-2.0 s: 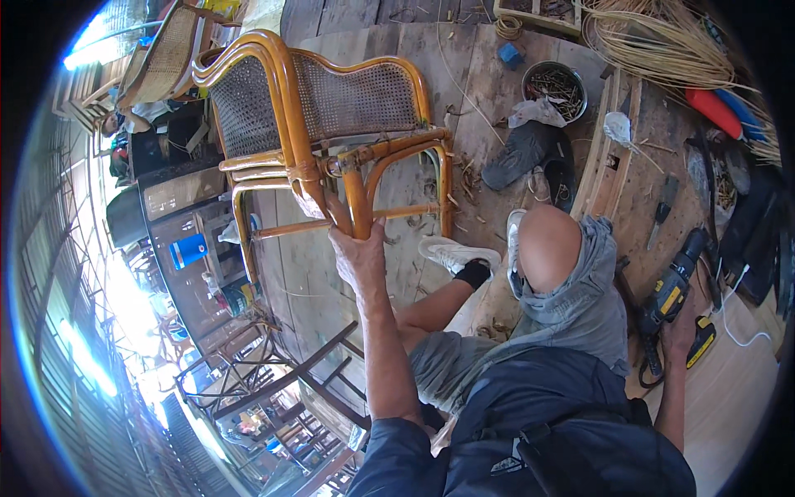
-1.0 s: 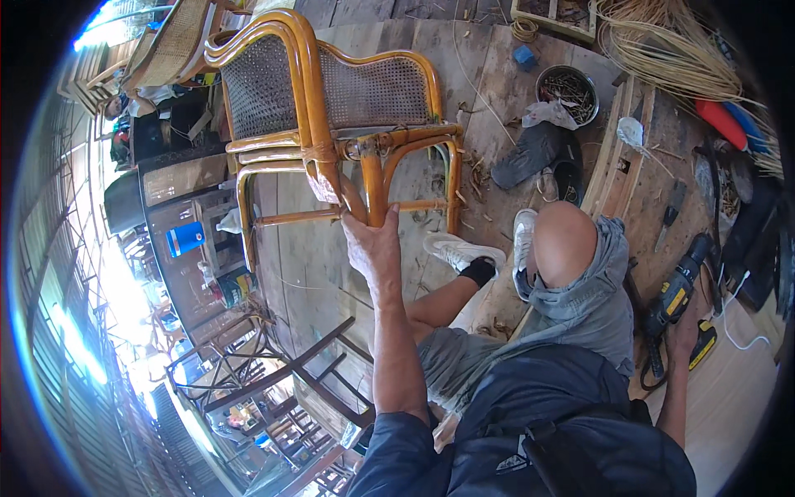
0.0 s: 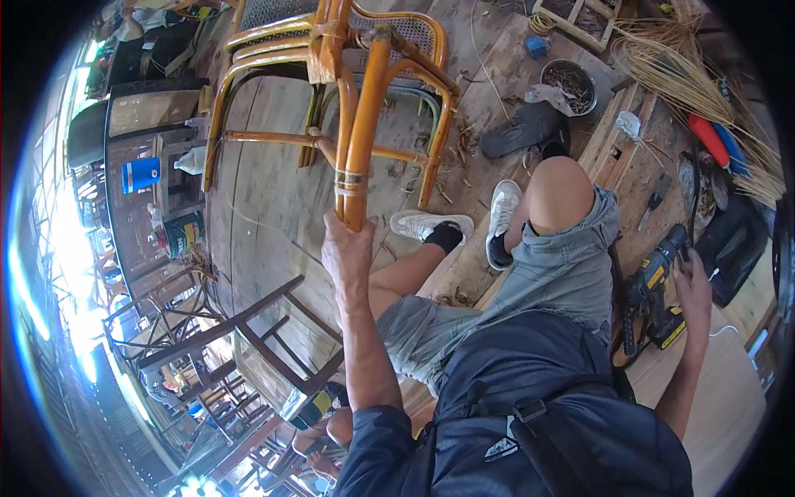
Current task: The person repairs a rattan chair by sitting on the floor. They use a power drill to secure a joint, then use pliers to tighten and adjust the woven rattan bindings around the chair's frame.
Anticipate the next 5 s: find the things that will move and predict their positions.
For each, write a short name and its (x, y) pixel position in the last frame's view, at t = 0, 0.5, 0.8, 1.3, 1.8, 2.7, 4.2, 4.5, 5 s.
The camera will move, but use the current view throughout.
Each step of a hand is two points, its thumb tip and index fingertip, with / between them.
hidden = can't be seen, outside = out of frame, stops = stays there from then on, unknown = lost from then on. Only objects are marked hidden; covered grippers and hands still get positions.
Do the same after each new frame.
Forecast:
rattan armchair: (333, 81) (342, 67) (324, 79) (271, 79) (261, 78) (308, 112) (299, 115) stops
short rattan binding strip: hidden hidden hidden hidden hidden (351, 124) (354, 197) (341, 184) (428, 207)
left hand: (376, 222)/(346, 221) (363, 210)/(338, 214) (250, 220)/(245, 226) (341, 133)/(298, 114) (334, 128)/(306, 118) (295, 217)/(277, 196) (360, 207)/(357, 201) (354, 204)/(343, 194) (413, 226)/(401, 214)
right hand: (675, 278)/(687, 249) (464, 116)/(464, 121) (457, 116)/(447, 127) (376, 119)/(370, 130) (407, 140)/(405, 137) (351, 116)/(336, 91) (423, 140)/(417, 138) (451, 196)/(449, 191) (427, 210)/(427, 207)

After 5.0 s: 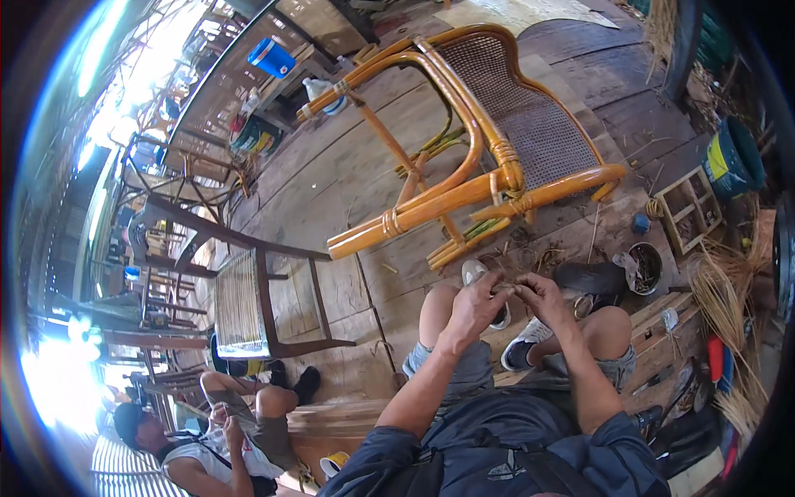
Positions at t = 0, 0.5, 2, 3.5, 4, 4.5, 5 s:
rattan armchair: (470, 143) (470, 143) (470, 143) (484, 182) (444, 198) (450, 212) (488, 218)
short rattan binding strip: (512, 287) (513, 308) hidden hidden hidden hidden hidden
left hand: (504, 294)/(498, 279) (508, 308)/(508, 298) (515, 308)/(512, 298) (397, 226)/(387, 196) (374, 223)/(360, 205) (411, 215)/(377, 194) (400, 225)/(393, 209)
right hand: (517, 289)/(516, 287) (517, 303)/(511, 299) (525, 333)/(528, 330) (512, 330)/(514, 328) (518, 334)/(517, 331) (518, 340)/(518, 335) (526, 346)/(526, 341)

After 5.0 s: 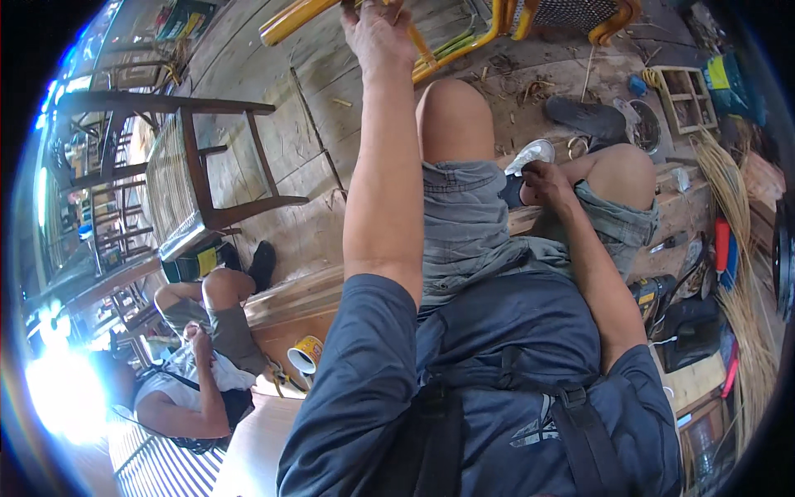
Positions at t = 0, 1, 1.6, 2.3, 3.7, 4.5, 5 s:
rattan armchair: (472, 22) outside outside outside outside outside outside
metal pliers with black loop handle: hidden hidden hidden hidden (585, 315) (605, 333) (595, 320)
right hand: (523, 176)/(521, 173) (595, 167)/(591, 162) (644, 161)/(646, 155) (636, 152)/(637, 148) (569, 320)/(582, 312) (599, 339)/(598, 340) (588, 316)/(588, 305)

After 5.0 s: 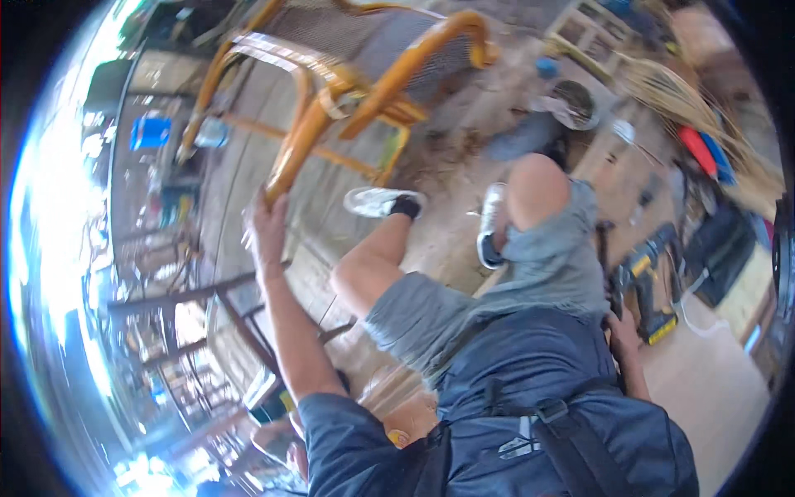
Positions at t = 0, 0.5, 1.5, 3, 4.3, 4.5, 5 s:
rattan armchair: (335, 81) (329, 93) (307, 163) (343, 217) (350, 217) (342, 213) (331, 166)
metal pliers with black loop handle: (616, 311) (624, 281) (365, 173) (396, 190) (356, 222) (380, 207) (420, 240)
left hand: (285, 198)/(266, 186) (292, 206)/(267, 193) (303, 238)/(311, 244) (323, 246)/(328, 255) (326, 244)/(330, 252) (324, 249)/(327, 257) (308, 241)/(309, 242)
right hand: (607, 312)/(605, 302) (616, 292)/(616, 288) (367, 193)/(394, 147) (398, 198)/(405, 172) (368, 226)/(368, 195) (385, 218)/(395, 190) (429, 230)/(425, 214)

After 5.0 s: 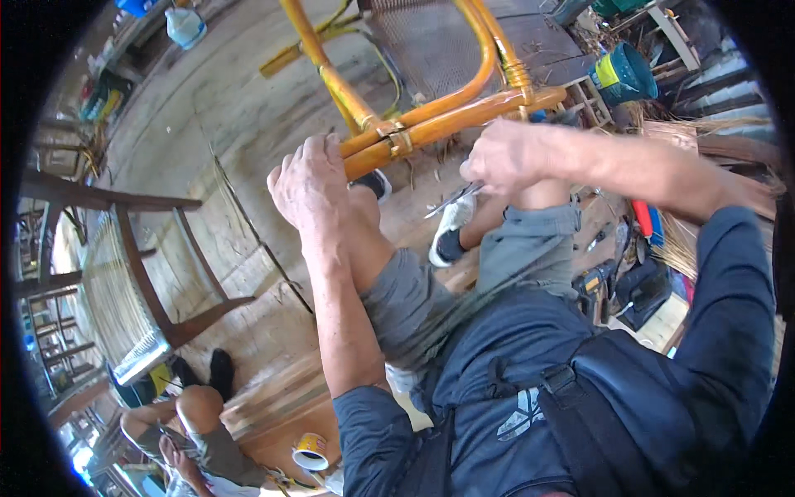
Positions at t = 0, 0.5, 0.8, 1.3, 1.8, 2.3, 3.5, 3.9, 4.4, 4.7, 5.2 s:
rattan armchair: (422, 75) (413, 36) (420, 13) (427, 1) (414, 14) (390, 31) (416, 49) (403, 55) (398, 55) (404, 57) (407, 66)
metal pliers with black loop handle: (465, 194) (478, 213) (480, 195) (440, 28) (433, 19) (429, 8) (445, 54) (447, 63) (453, 63) (451, 66) (450, 72)
left hand: (327, 140)/(320, 145) (289, 69)/(278, 84) (345, 66)/(321, 57) (350, 58)/(327, 66) (358, 111)/(348, 111) (354, 91)/(345, 90) (354, 94)/(334, 88) (338, 75)/(316, 65) (339, 65)/(320, 61) (347, 49)/(330, 46) (349, 98)/(340, 99)
right hand: (481, 187)/(485, 170) (473, 223)/(474, 219) (466, 197)/(465, 202) (420, 29)/(427, 45) (415, 16)/(416, 37) (405, 12)/(414, 33) (416, 4)/(422, 30) stops

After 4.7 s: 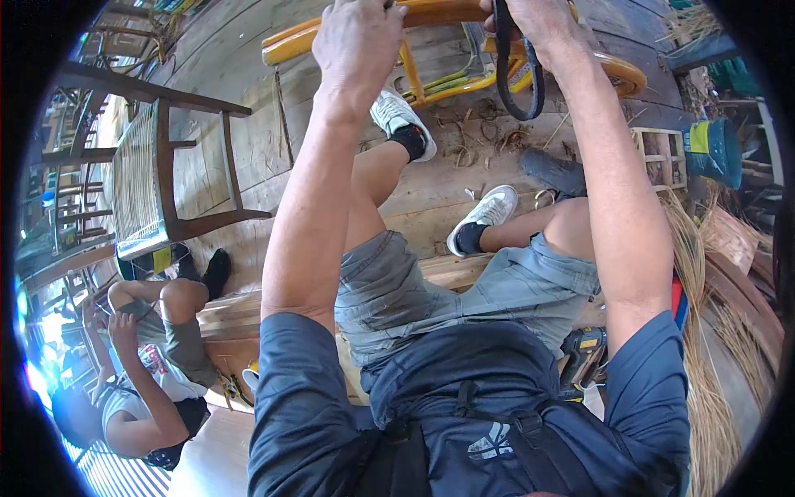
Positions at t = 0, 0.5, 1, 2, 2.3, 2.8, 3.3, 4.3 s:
rattan armchair: (460, 27) (461, 39) (449, 35) (484, 30) (504, 105) (503, 113) (502, 101) (487, 63)
metal pliers with black loop handle: (512, 52) (509, 58) (510, 52) (616, 115) (618, 186) (621, 192) (621, 173) hidden
left hand: (395, 5)/outside (396, 56)/(388, 56) (397, 31)/(401, 31) (403, 107)/(395, 68) (405, 215)/(399, 161) (403, 221)/(400, 178) (401, 190)/(397, 149) (418, 109)/(401, 68)
right hand: outside/(487, 0) outside/(485, 1) outside (597, 95)/(592, 103) (601, 177)/(601, 168) (600, 187)/(601, 183) (602, 156)/(611, 145) (594, 33)/(589, 58)

